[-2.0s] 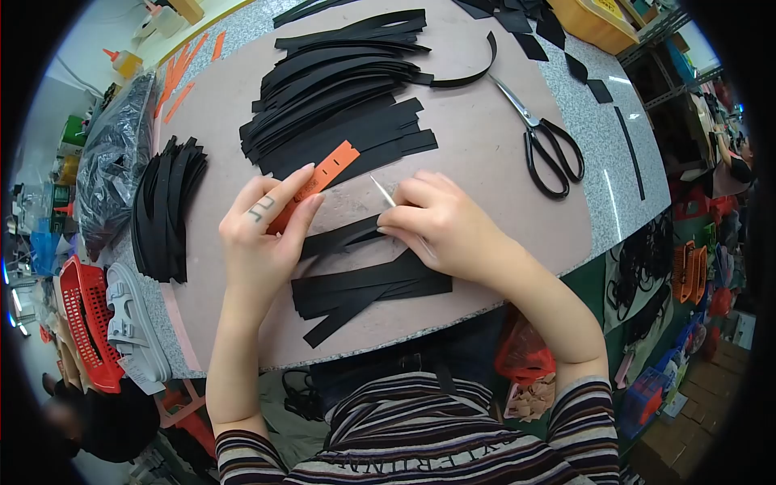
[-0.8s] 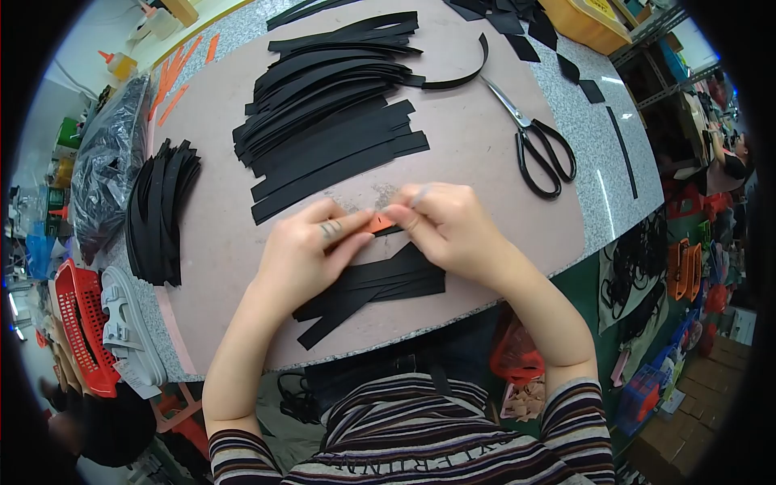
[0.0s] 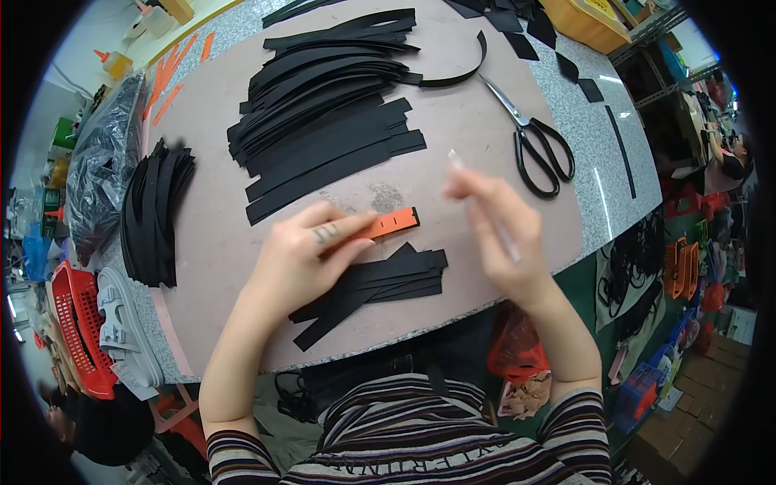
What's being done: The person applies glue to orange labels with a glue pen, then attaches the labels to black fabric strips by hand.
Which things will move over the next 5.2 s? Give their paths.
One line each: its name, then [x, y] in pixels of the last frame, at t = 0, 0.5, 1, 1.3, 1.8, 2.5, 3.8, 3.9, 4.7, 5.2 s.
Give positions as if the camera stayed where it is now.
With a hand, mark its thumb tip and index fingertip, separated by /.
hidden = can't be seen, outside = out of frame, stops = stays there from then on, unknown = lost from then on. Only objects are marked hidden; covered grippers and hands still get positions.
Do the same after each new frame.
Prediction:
orange slotted label strip: [373, 227] [379, 222] [385, 221] [310, 170] [318, 182] [316, 184] [289, 250] stops
thin white pen: [485, 209] hidden hidden hidden hidden [357, 203] hidden hidden hidden hidden
black fabric strip: [395, 230] [366, 236] [337, 241] [320, 244] hidden hidden hidden hidden hidden hidden
black fabric strip: hidden hidden hidden hidden [323, 240] [333, 235] [344, 234] [344, 234] hidden hidden
left hand: [361, 243]/[367, 215] [374, 242]/[379, 222] [372, 239]/[376, 215] [297, 191]/[296, 168] [317, 192]/[320, 173] [310, 197]/[306, 175] [207, 355]/[190, 343] [200, 366]/[181, 353] [263, 382]/[239, 363] [192, 409]/[180, 387]
right hand: [462, 210]/[444, 187] [417, 207]/[422, 213] [408, 204]/[405, 209] [373, 248]/[378, 231] [365, 247]/[377, 235] [365, 235]/[360, 227] [455, 174]/[417, 135] [421, 189]/[372, 154] [90, 140]/[91, 136] [84, 119]/[92, 108]

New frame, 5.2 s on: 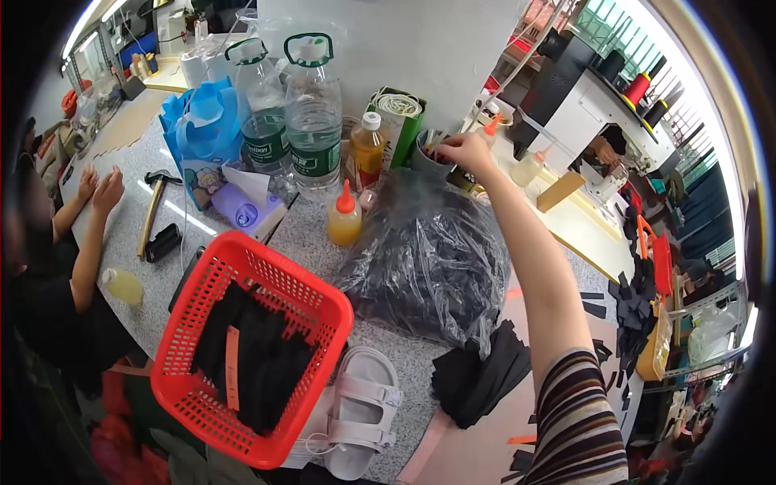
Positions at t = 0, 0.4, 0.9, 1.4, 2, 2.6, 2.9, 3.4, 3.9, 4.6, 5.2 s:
red plastic basket: [252, 348] [252, 348] [252, 348] [242, 351] [78, 193] [108, 179] [121, 170] [117, 163] [117, 163] [104, 205] [103, 210]
orange slotted label strip: [233, 367] [233, 367] [233, 367] [233, 367] [233, 367] [146, 199] [95, 161] [89, 180] stops
white pen with blue end: hidden [466, 122] hidden hidden hidden hidden hidden [134, 149] [131, 152] [116, 193] [116, 203]
large bundle of black strips: [252, 358] [252, 358] [252, 358] [252, 358] [252, 358] [252, 358] [252, 358] [122, 162] [120, 167] [107, 209] [109, 212]
left hand: outside/[377, 484] outside outside outside [33, 258]/[33, 246] [101, 176]/[100, 172] [85, 152]/[83, 148] [104, 185]/[120, 152] [107, 187]/[120, 152] [96, 230]/[100, 201] [97, 228]/[99, 205]
right hand: [435, 149]/[441, 147] [470, 120]/[469, 125] [347, 368]/[355, 380] [300, 400]/[301, 389] [94, 173]/[101, 175] [125, 153]/[129, 155] [136, 144]/[142, 142] [130, 156]/[138, 142] [130, 159]/[135, 145] [115, 203]/[120, 188] [109, 211]/[117, 204]

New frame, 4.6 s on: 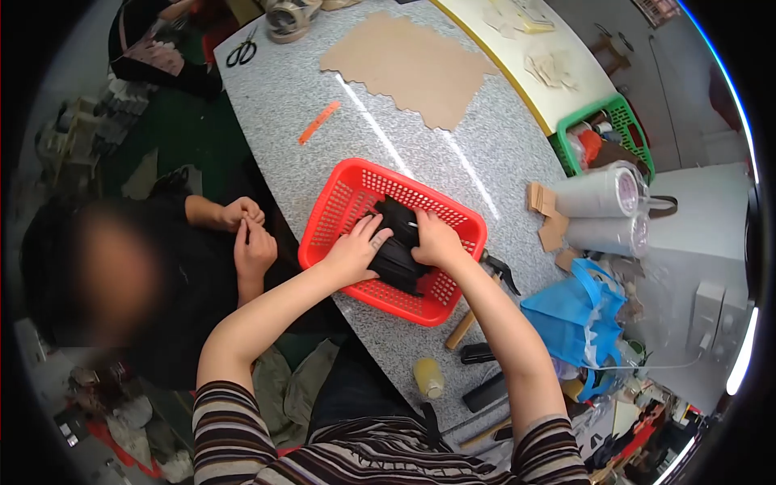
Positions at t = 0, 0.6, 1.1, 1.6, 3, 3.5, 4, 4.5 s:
white pen with blue end: [412, 224] [416, 248] [461, 122] [481, 144] hidden hidden hidden [488, 208]
large bundle of black strips: [396, 246] [404, 258] [438, 138] [422, 150] stops
tan jagged-edged sheet: [407, 68] [407, 68] [407, 68] [407, 68] [262, 2] [495, 27] [442, 25] [442, 25]
left hand: [373, 275]/[388, 232] [375, 272]/[390, 246] [392, 147]/[419, 119] [381, 100]/[371, 83] outside outside [388, 43]/[368, 28] [376, 254]/[389, 232]
right hand: [416, 250]/[419, 216] [411, 267]/[407, 235] [444, 151]/[438, 126] [463, 139]/[479, 135] [479, 161]/[491, 149] [479, 160]/[492, 147] [477, 160]/[491, 148] [465, 206]/[480, 194]

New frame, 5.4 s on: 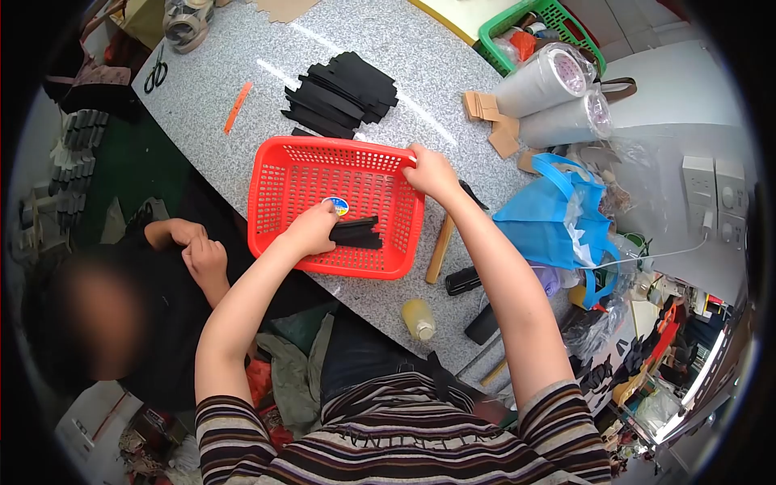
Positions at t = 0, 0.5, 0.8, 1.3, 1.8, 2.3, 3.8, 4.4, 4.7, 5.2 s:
red plastic basket: [336, 207] [346, 215] [383, 93] [420, 19] [421, 25] stops
orange slotted label strip: [238, 108] [238, 108] [238, 108] [238, 108] [254, 103] [242, 106] hidden [288, 247] [268, 268] [305, 243]
white pen with blue end: hidden hidden hidden hidden [370, 199] [322, 203] [500, 259] [306, 210] [358, 207] [363, 209]
small bundle of black strips: [352, 233] [354, 241] [320, 147] [317, 162] stops
black fabric strip: hidden hidden hidden hidden hidden [319, 180] [312, 224] [312, 224] [312, 224] [315, 213]
left hand: [330, 245]/[335, 224] [331, 252]/[339, 237] [282, 160]/[296, 136] [313, 193]/[317, 143] [251, 109]/[241, 108] [245, 113]/[243, 115] [434, 243]/[437, 231] [273, 226]/[295, 210] [242, 257]/[267, 230] [306, 250]/[301, 235]
right hand: [409, 170]/[409, 158] [419, 173]/[420, 164] [479, 94]/[477, 90] [462, 49]/[463, 58] [352, 197]/[355, 187] [323, 194]/[317, 180] [480, 241]/[473, 233] [289, 209]/[289, 220] [331, 209]/[334, 200] [355, 211]/[349, 204]

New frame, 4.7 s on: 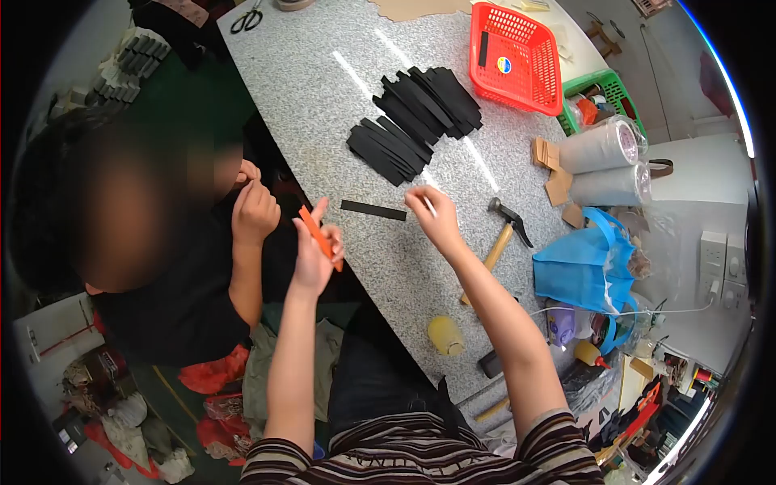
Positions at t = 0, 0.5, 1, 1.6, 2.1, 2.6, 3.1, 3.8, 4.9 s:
orange slotted label strip: [320, 238] [371, 221] [397, 199] [395, 197] [388, 198] [387, 198] [393, 197] [398, 231] [393, 233]
white pen with blue end: [429, 206] [427, 212] [432, 223] [443, 225] [417, 199] [409, 198] [416, 203] [440, 211] [438, 211]
black fabric strip: [373, 211] [380, 201] [394, 196] hidden hidden hidden hidden [385, 221] [385, 221]
left hand: [300, 214]/[329, 200] [365, 232]/[365, 216] [389, 211]/[396, 197] [390, 208]/[398, 194] [388, 206]/[398, 195] [387, 207]/[397, 196] [388, 208]/[398, 195] [388, 251]/[402, 236] [390, 250]/[399, 234]
right hand: [404, 200]/[406, 193] [418, 212]/[416, 203] [428, 222]/[423, 209] [433, 215]/[433, 201] [406, 197]/[406, 198] [398, 195]/[399, 197] [407, 202]/[407, 202] [433, 212]/[431, 197] [430, 212]/[428, 200]

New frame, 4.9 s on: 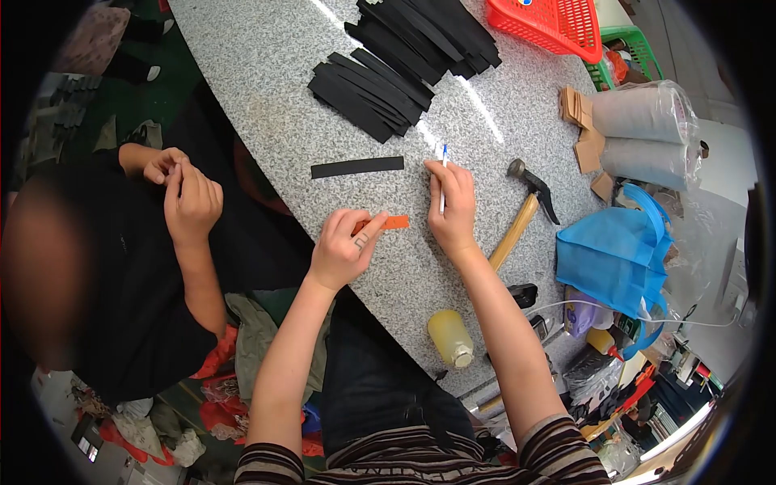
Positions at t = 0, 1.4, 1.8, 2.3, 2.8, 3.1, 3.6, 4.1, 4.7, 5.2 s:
orange slotted label strip: [377, 223] [341, 237] [340, 152] [351, 238] [355, 247] [370, 233] [373, 236] [383, 220] [319, 211] [350, 218]
white pen with blue end: [443, 178] [365, 158] [420, 183] [396, 148] [425, 183] [436, 203] [421, 180] [420, 176] [423, 178] [420, 189]
black fabric strip: hidden [316, 164] [336, 166] stops
black fabric strip: hidden hidden hidden [344, 139] [353, 189] stops
left hand: [376, 232]/[388, 212] [336, 236]/[338, 216] [336, 163]/[338, 143] [358, 245]/[360, 216] [373, 250]/[364, 213] [398, 240]/[378, 189] [401, 244]/[377, 196] [377, 217]/[372, 181] [317, 213]/[317, 190] [349, 226]/[352, 201]
right hand: [431, 179]/[428, 163] [374, 176]/[367, 165] [402, 186]/[403, 172] [382, 157]/[384, 152] [405, 192]/[404, 183] [418, 208]/[419, 200] [400, 202]/[405, 188] [399, 201]/[404, 187] [419, 204]/[416, 193] [404, 213]/[405, 193]

